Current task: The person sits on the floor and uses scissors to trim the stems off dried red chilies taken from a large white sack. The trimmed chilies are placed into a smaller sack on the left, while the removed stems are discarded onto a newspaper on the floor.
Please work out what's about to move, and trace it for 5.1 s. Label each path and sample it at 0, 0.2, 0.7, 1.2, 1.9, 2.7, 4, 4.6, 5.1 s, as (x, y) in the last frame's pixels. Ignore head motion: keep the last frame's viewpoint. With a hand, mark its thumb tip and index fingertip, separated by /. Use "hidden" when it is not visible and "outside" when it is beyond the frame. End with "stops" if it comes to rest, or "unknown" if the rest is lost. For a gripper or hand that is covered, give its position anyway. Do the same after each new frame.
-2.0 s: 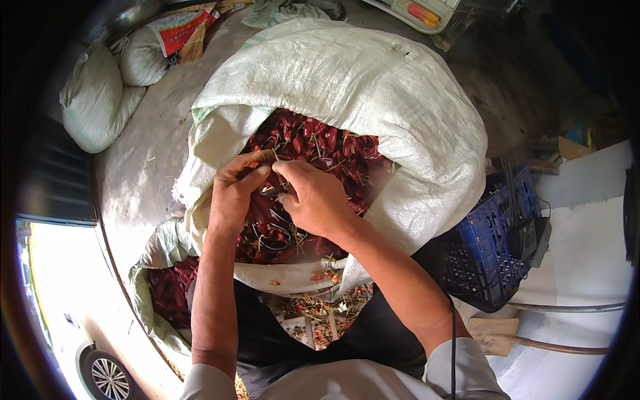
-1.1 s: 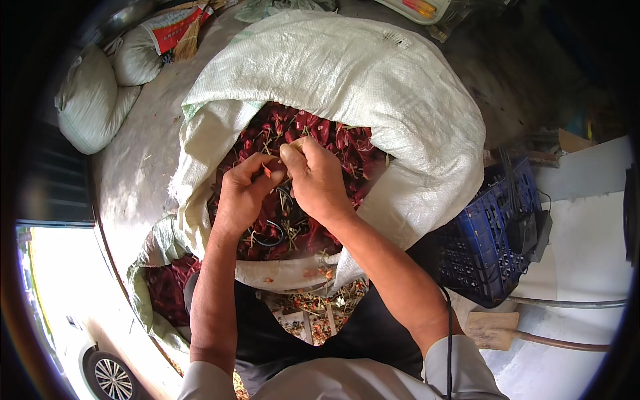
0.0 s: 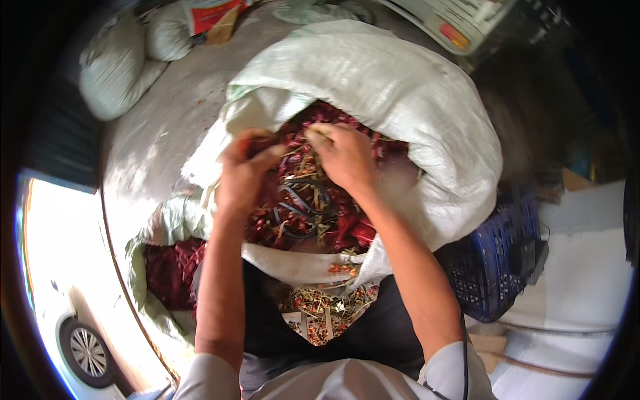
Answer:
black-handled scissors: (300, 194) (300, 194) (300, 194) (300, 194) (300, 194) (300, 194) hidden (298, 192) (282, 185)
handful of dried red chilies: (260, 154) (321, 154) (334, 170) (304, 198) (286, 210) (284, 214) (288, 227) (278, 221) (263, 218)
left hand: (282, 152)/(279, 137) (334, 171)/(325, 144) (328, 175)/(326, 162) (319, 167)/(318, 161) (278, 168)/(276, 178) (285, 185)/(285, 173) (276, 183)/(282, 186) (252, 178)/(265, 182) (238, 180)/(246, 172)
right hand: (309, 134)/(314, 130) (329, 144)/(333, 143) (338, 158)/(346, 160) (352, 127)/(347, 144) (338, 199)/(347, 178) (312, 179)/(309, 176) (307, 172)/(304, 185) (307, 189)/(311, 184) (297, 206)/(304, 177)

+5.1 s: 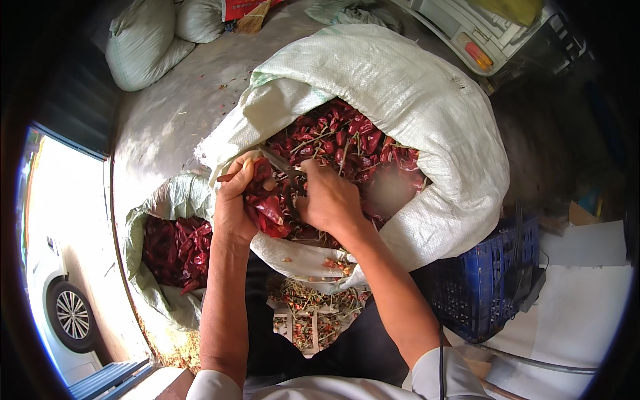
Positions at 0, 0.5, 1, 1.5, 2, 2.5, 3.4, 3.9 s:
black-handled scissors: (290, 174) (310, 175) (301, 173) (307, 177) (347, 157) (322, 175) (314, 193) (322, 199)
handful of dried red chilies: (266, 202) (260, 199) (265, 229) hidden hidden hidden hidden hidden
single dried red chili: hidden hidden hidden hidden (298, 170) (271, 154) (266, 159) (270, 168)
left hand: (247, 162)/(257, 155) (246, 155)/(253, 158) (262, 187)/(267, 183) (250, 215)/(228, 182) (304, 178)/(295, 162) (276, 161)/(275, 147) (272, 174)/(269, 153) (269, 180)/(274, 156)
right hand: (301, 197)/(312, 170) (294, 187)/(307, 177) (293, 195)/(300, 175) (299, 194)/(305, 176) (315, 169)/(333, 147) (309, 208)/(328, 170) (325, 217)/(325, 189) (329, 221)/(335, 203)

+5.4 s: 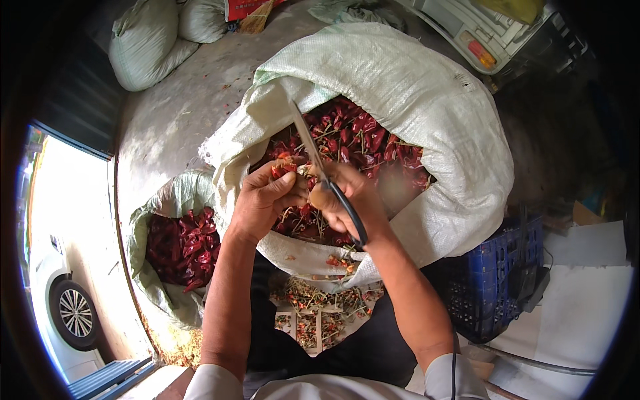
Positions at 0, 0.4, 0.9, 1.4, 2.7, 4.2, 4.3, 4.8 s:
black-handled scissors: (325, 178) (329, 177) (319, 215) (319, 215) (322, 212) (292, 124) stops
single dried red chili: (281, 171) (266, 161) (294, 169) (295, 169) hidden (320, 142) (322, 154) (323, 159)
long pale chili stem: hidden hidden hidden hidden hidden (332, 131) (346, 147) (340, 156)
left hand: (290, 173)/(299, 162) (279, 165)/(281, 145) (292, 175)/(297, 160) (305, 169)/(309, 165) (327, 210)/(313, 191) (318, 150)/(321, 137) (325, 161)/(331, 146) (328, 171)/(325, 163)
right hand: (312, 203)/(311, 175) (320, 198)/(335, 179) (300, 179)/(314, 181) (332, 155)/(329, 173) (360, 162)/(360, 147) (337, 148)/(341, 153) (336, 147)/(341, 158) (339, 154)/(349, 160)

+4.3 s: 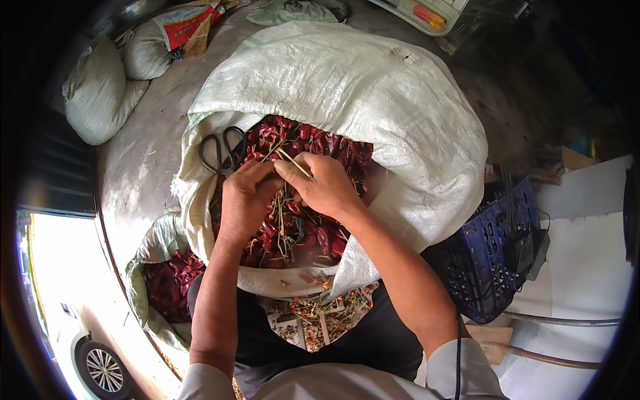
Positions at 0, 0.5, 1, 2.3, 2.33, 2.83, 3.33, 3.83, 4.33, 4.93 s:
long pale chili stem: (293, 162) (286, 175) (307, 156) hidden hidden hidden hidden hidden hidden hidden
left hand: (275, 182)/(277, 165) (282, 190)/(277, 182) (285, 177)/(283, 172) (271, 176)/(273, 160) (269, 175)/(272, 160) (263, 176)/(265, 171) (269, 171)/(270, 164) (269, 178)/(270, 163) (269, 176)/(270, 170) (263, 174)/(265, 172)
right hand: (280, 166)/(292, 174) (284, 174)/(298, 175) (292, 153)/(292, 170) (277, 172)/(281, 172) (277, 172)/(281, 172) (275, 178)/(283, 174) (278, 172)/(280, 167) stops

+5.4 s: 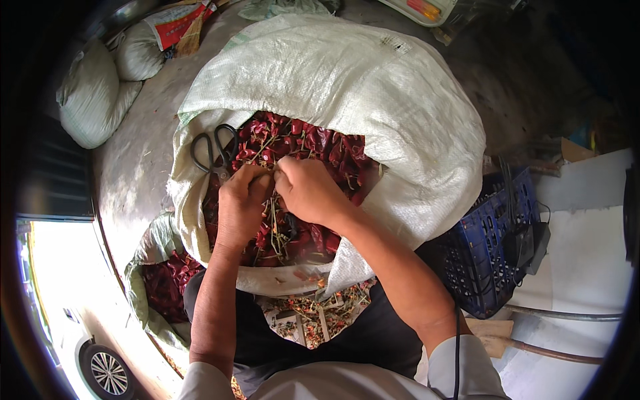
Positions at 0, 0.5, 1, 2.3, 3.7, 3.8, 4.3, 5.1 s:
black-handled scissors: (218, 161) (218, 161) (218, 161) (218, 161) (218, 161) (218, 161) (214, 156) (262, 158)
single dried red chili: (273, 173) (236, 161) (253, 164) (255, 160) hidden hidden (213, 157) (204, 159)
left hand: (264, 177)/(265, 175) (235, 163)/(242, 163) (250, 168)/(253, 164) (249, 162)/(249, 162) (226, 176)/(218, 170) (228, 176)/(219, 172) (225, 159)/(218, 159) (254, 192)/(251, 182)
right hand: (276, 174)/(280, 176) (283, 179)/(303, 184) (275, 168)/(286, 167) (278, 177)/(295, 170) (249, 178)/(255, 178) (252, 178)/(257, 177) (252, 177)/(259, 176) (278, 182)/(255, 163)

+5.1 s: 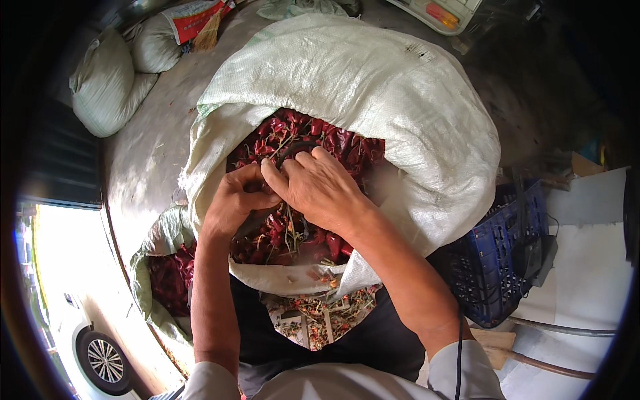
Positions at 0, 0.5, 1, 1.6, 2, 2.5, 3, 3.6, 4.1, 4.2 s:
black-handled scissors: (292, 154) (277, 179) (257, 179) (264, 187) (274, 186) (260, 189) (267, 152) (269, 176) (254, 181) (252, 178)
single dried red chili: (222, 153) (215, 154) (214, 160) (218, 165) (228, 167) (223, 162) (236, 171) (225, 157) hidden hidden
left hand: (273, 190)/(270, 179) (225, 155)/(224, 146) (222, 162)/(219, 154) (222, 168)/(218, 155) (226, 171)/(227, 158) (232, 163)/(232, 156) (252, 168)/(252, 163) (224, 154)/(231, 159) (238, 158)/(242, 167) (238, 158)/(242, 169)
right hand: (297, 181)/(276, 160) (301, 200)/(306, 156) (276, 213)/(282, 166) (291, 211)/(285, 171) (295, 208)/(291, 173) (265, 217)/(278, 187) (256, 179)/(276, 157) (294, 202)/(285, 164) (264, 205)/(267, 167) (259, 204)/(264, 175)

